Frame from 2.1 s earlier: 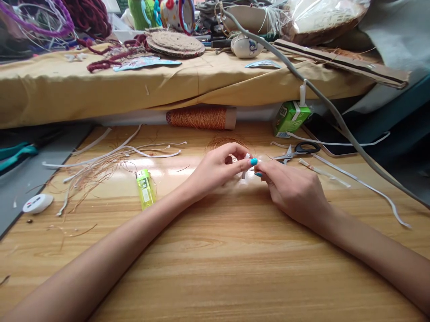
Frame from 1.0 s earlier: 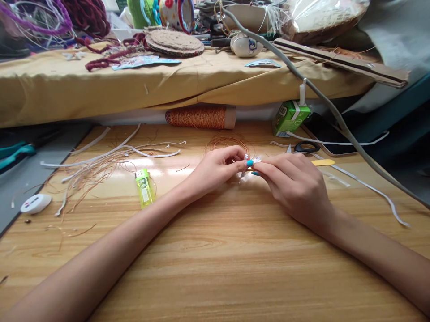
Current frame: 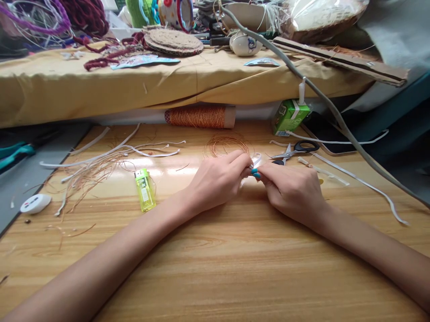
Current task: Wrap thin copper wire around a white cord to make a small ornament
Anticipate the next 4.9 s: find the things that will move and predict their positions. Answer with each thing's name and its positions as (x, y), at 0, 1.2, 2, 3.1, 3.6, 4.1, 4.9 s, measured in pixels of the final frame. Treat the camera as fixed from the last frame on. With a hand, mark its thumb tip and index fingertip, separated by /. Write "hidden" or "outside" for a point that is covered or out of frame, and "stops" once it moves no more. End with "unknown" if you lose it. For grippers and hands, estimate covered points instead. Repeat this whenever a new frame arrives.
white cord ornament wrapped with copper wire: (255, 162) (248, 139) (246, 157) (266, 176) (253, 168) (233, 143) (233, 131)
yellow tweezers: (290, 174) (277, 167) (277, 174) (297, 179) (290, 196) (270, 184) (269, 178)
left hand: (252, 168)/(247, 172) (252, 159)/(255, 156) (238, 148)/(235, 136) (259, 180)/(250, 177) (259, 182)/(251, 186) (246, 151)/(250, 151) (242, 149)/(245, 142)
right hand: (263, 172)/(257, 177) (255, 172)/(255, 159) (261, 168)/(258, 155) (275, 163)/(268, 152) (266, 179)/(255, 176) (252, 177)/(248, 166) (247, 180)/(251, 164)

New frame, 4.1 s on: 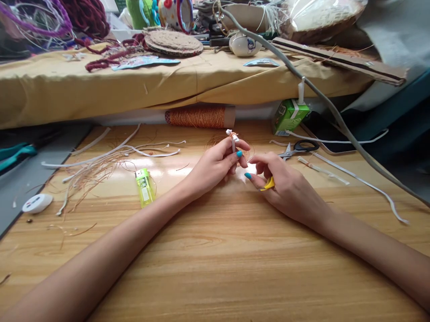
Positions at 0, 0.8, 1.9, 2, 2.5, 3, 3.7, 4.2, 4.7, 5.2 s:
white cord ornament wrapped with copper wire: (233, 142) (232, 130) (241, 136) (241, 137) (242, 141) (242, 137) (241, 141) (239, 135) (238, 148) (239, 151)
yellow tweezers: (270, 183) (269, 178) (268, 168) (268, 167) (284, 165) (270, 168) (279, 166) (282, 165) (272, 163) (272, 164)
left hand: (245, 151)/(250, 150) (242, 149)/(244, 142) (248, 156)/(246, 161) (249, 157)/(246, 162) (247, 158)/(248, 166) (248, 155)/(249, 164) (247, 156)/(246, 167) (243, 158)/(247, 160) (245, 155)/(248, 164) (246, 156)/(246, 170)
right hand: (252, 176)/(248, 165) (247, 179)/(251, 164) (255, 173)/(248, 167) (255, 173)/(248, 165) (257, 170)/(250, 164) (256, 169)/(252, 164) (256, 173)/(246, 164) (259, 167)/(252, 157) stops

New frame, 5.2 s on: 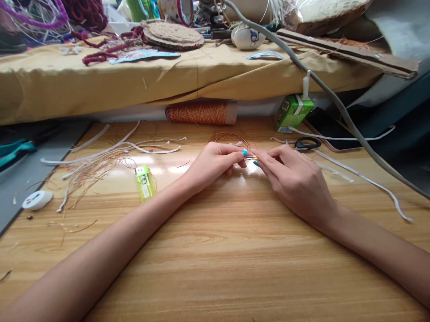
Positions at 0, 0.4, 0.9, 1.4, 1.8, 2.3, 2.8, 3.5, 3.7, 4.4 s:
white cord ornament wrapped with copper wire: (241, 148) (245, 151) (249, 158) (257, 156) (265, 141) (265, 169) (255, 178) (249, 162) (249, 162) (246, 147)
yellow tweezers: (275, 161) (275, 162) (278, 165) (285, 166) (291, 167) (295, 169) (296, 168) (295, 167) (295, 166) (290, 168)
left hand: (248, 153)/(248, 167) (249, 152)/(249, 170) (250, 150)/(248, 170) (254, 159)/(253, 163) (251, 158)/(251, 158) (254, 163)/(253, 164) (261, 166)/(250, 157) (248, 166)/(246, 176) (248, 165)/(247, 176) (248, 154)/(256, 152)
right hand: (264, 165)/(253, 152) (265, 165)/(252, 152) (265, 165)/(257, 162) (264, 167)/(255, 165) (261, 169)/(254, 167) (263, 165)/(260, 167) (271, 161)/(264, 162) (272, 160)/(264, 159) (271, 160)/(262, 159) (264, 166)/(255, 164)

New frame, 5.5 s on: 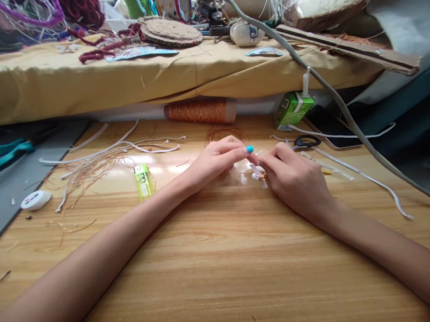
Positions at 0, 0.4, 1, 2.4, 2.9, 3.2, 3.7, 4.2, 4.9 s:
white cord ornament wrapped with copper wire: (257, 171) (248, 170) (253, 156) (247, 147) (246, 149) (250, 146) stops
left hand: (253, 149)/(256, 165) (257, 166)/(252, 157) (253, 159)/(253, 160) (255, 159)/(246, 154) (255, 154)/(249, 170) (253, 157)/(249, 167) (256, 158)/(253, 165) (258, 158)/(252, 161) (255, 159)/(254, 158)

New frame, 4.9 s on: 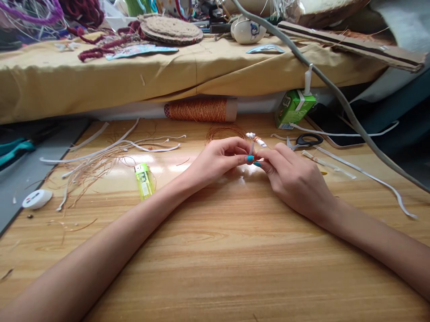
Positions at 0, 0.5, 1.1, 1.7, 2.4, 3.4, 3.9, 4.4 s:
yellow tweezers: (289, 166) (287, 167) (289, 165) (290, 166) (274, 166) (278, 163) (275, 165) (278, 163)

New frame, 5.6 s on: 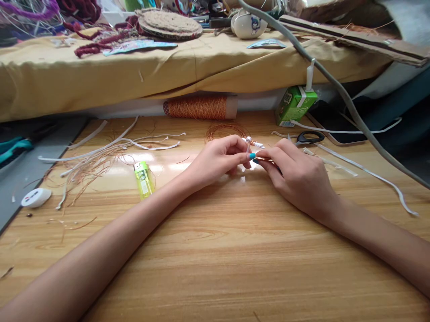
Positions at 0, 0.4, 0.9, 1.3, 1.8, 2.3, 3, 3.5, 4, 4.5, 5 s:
white cord ornament wrapped with copper wire: (251, 146) (251, 147) (252, 148) (252, 147) (252, 152) (245, 160) (245, 159) (250, 158) (243, 157) stops
left hand: (257, 156)/(250, 157) (257, 153)/(250, 156) (260, 155)/(250, 158) (259, 153)/(249, 160) (255, 142)/(249, 146) (261, 148)/(249, 155) (254, 145)/(248, 153) (259, 152)/(252, 157) (253, 150)/(248, 152) (252, 149)/(247, 151) (250, 149)/(246, 152)
right hand: (261, 160)/(258, 156) (264, 161)/(254, 157) (268, 159)/(255, 156) (270, 160)/(254, 154) (267, 159)/(256, 158) (264, 163)/(253, 160) (260, 164)/(252, 156) stops

